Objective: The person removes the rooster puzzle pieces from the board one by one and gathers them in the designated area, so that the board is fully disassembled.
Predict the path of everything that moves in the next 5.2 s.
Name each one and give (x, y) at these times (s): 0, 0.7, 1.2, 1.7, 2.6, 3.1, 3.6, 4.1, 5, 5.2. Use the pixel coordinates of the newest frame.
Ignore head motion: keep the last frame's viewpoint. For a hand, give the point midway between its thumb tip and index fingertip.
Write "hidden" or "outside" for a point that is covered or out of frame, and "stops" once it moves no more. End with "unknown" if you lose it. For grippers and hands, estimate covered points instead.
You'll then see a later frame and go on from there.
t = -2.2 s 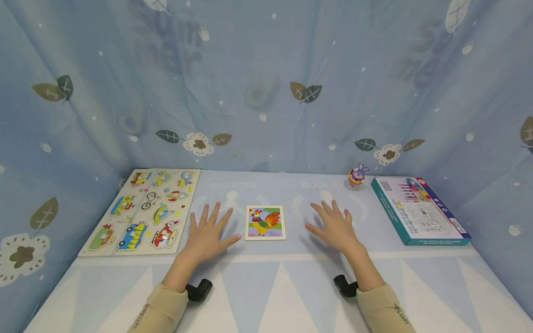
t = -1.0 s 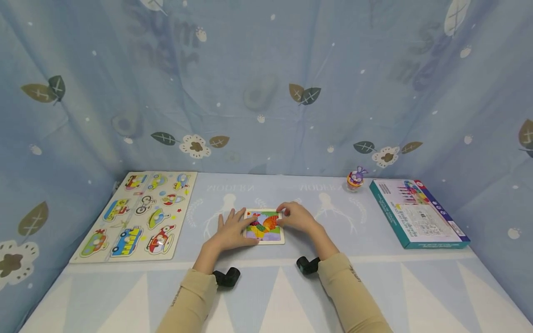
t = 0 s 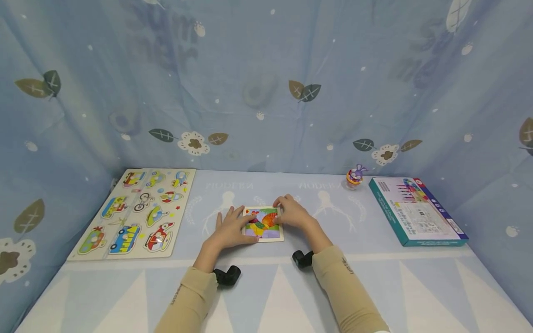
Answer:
green and orange corner puzzle piece: (273, 214) (275, 210) (296, 207) (312, 205) (337, 205) (345, 207) (350, 209) stops
right hand: (271, 216) (274, 209) (294, 204) (310, 202) (338, 203) (347, 207) (353, 209) (355, 207) (321, 198) (313, 199)

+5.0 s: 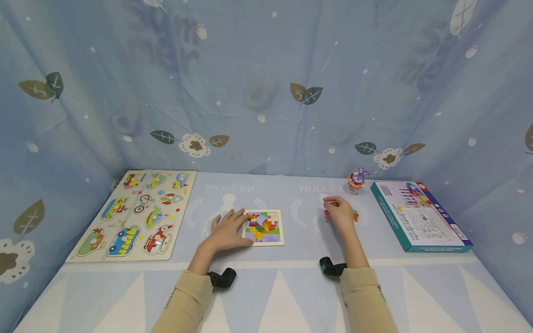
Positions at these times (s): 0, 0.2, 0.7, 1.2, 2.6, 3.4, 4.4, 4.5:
light blue and red edge puzzle piece: (263, 216) (263, 216) (263, 216) (263, 216) (263, 216) (262, 217) (281, 202) (285, 202)
right hand: (322, 202) (315, 202) (299, 204) (280, 208) (265, 216) (264, 215) (283, 203) (286, 203)

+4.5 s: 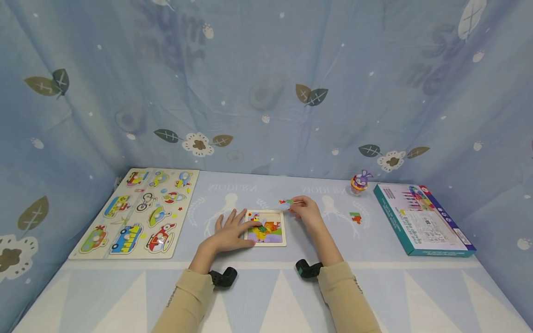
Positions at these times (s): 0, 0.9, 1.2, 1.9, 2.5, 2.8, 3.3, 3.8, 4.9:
light blue and red edge puzzle piece: (287, 203) (313, 205) (319, 207) (337, 215) (343, 215) stops
right hand: (288, 204) (316, 204) (323, 205) (342, 212) (348, 213) (349, 212) (340, 206) (326, 204) (280, 203)

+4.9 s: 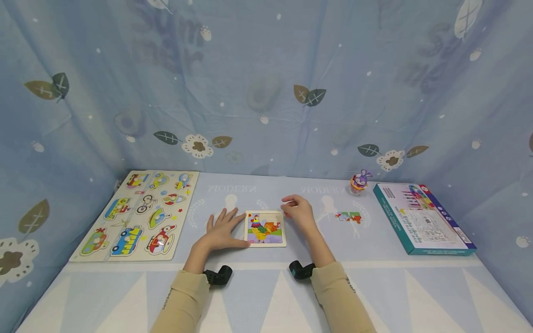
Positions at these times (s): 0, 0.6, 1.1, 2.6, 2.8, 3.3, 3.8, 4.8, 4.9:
rooster head corner puzzle piece: (254, 218) (254, 218) (255, 219) (255, 219) (255, 219) (258, 211) (276, 210) (307, 212) (309, 213)
right hand: (280, 204) (260, 211) (253, 222) (254, 220) (254, 221) (257, 210) (277, 208) (309, 209) (311, 208)

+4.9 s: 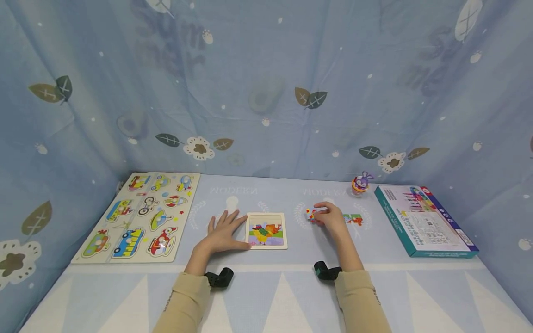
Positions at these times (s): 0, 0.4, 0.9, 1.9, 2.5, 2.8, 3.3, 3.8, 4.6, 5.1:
rooster head corner puzzle piece: (311, 215) (320, 217) (327, 218) hidden hidden (330, 219) stops
orange tail edge puzzle piece: (277, 229) (277, 229) (277, 229) (277, 229) (277, 229) (277, 229) (277, 229) (276, 230) (281, 223) (307, 222)
right hand: (312, 210) (321, 213) (331, 215) (317, 210) (301, 212) (292, 215) (283, 219) (276, 232) (282, 223) (307, 220)

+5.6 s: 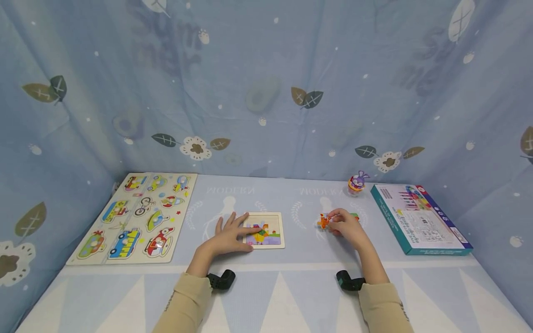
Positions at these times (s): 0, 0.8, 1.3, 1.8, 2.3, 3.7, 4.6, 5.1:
orange tail edge puzzle piece: (326, 222) (349, 229) (358, 231) stops
rooster wing puzzle piece: (263, 230) (263, 230) (263, 230) (263, 230) (263, 230) (263, 230) (266, 226) (275, 225)
right hand: (326, 220) (352, 226) (361, 230) (355, 218) (331, 211) (267, 222) (260, 226) (272, 219)

